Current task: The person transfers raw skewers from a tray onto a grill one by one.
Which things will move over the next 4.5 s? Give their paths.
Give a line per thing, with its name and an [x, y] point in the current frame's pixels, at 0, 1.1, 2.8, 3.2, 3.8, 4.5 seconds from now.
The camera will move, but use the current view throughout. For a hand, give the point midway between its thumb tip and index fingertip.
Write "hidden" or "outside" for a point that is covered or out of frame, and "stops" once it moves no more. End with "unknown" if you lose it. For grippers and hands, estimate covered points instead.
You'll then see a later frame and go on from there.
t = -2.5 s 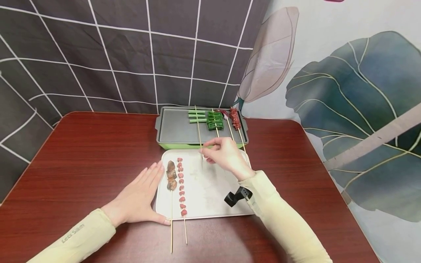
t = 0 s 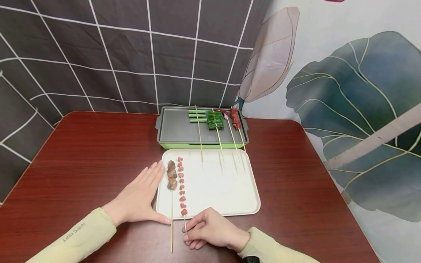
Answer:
skewer of small red meat pieces: [182, 194] [188, 188] [181, 129] stops
right hand: [185, 239] [199, 231] [183, 166] [185, 154] [185, 159] [186, 205]

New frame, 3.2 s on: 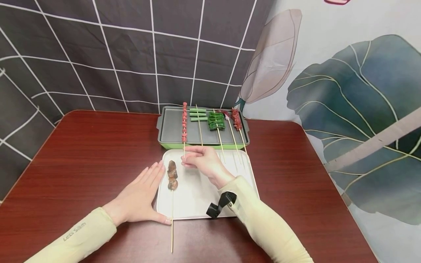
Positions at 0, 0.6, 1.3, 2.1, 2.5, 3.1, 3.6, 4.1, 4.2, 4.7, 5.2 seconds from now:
brown mushroom skewer: [173, 185] [173, 185] [173, 185] [173, 185] [174, 184] [177, 181] [171, 170] [171, 127] [172, 124] [172, 120] hidden
right hand: [186, 154] [186, 159] [186, 206] [175, 243] [175, 243] [181, 236] [178, 230] [170, 174] [169, 168] [168, 155] unknown

